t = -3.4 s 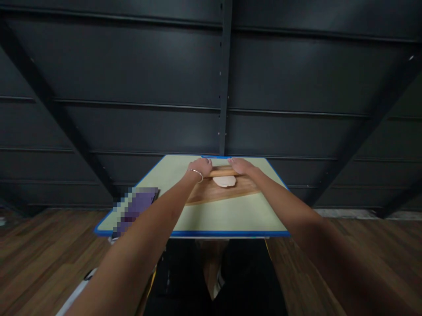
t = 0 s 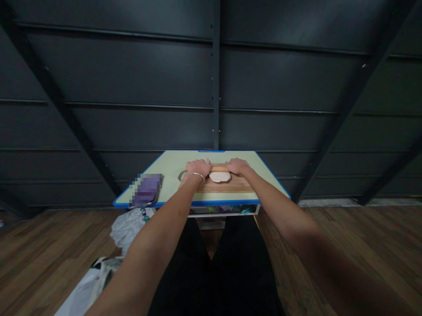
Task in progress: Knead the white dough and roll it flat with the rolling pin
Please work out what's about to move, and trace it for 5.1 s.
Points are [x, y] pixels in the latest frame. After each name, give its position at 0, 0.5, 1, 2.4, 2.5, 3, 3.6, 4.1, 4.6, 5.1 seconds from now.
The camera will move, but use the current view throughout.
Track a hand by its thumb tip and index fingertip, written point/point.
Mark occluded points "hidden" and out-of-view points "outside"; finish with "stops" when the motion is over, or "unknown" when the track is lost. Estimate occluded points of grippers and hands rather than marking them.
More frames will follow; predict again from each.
left hand: [207, 160]/[202, 168] [207, 161]/[202, 168] [207, 161]/[202, 169] [208, 165]/[202, 171] [208, 165]/[202, 171] [207, 167]/[203, 171] [208, 169]/[203, 172] [209, 170]/[202, 173] [207, 162]/[200, 170] [206, 161]/[200, 168]

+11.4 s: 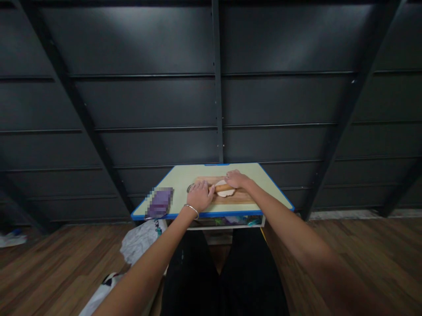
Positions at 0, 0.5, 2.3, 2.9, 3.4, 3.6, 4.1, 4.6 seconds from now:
wooden rolling pin: [220, 188] [220, 185] [221, 181] stops

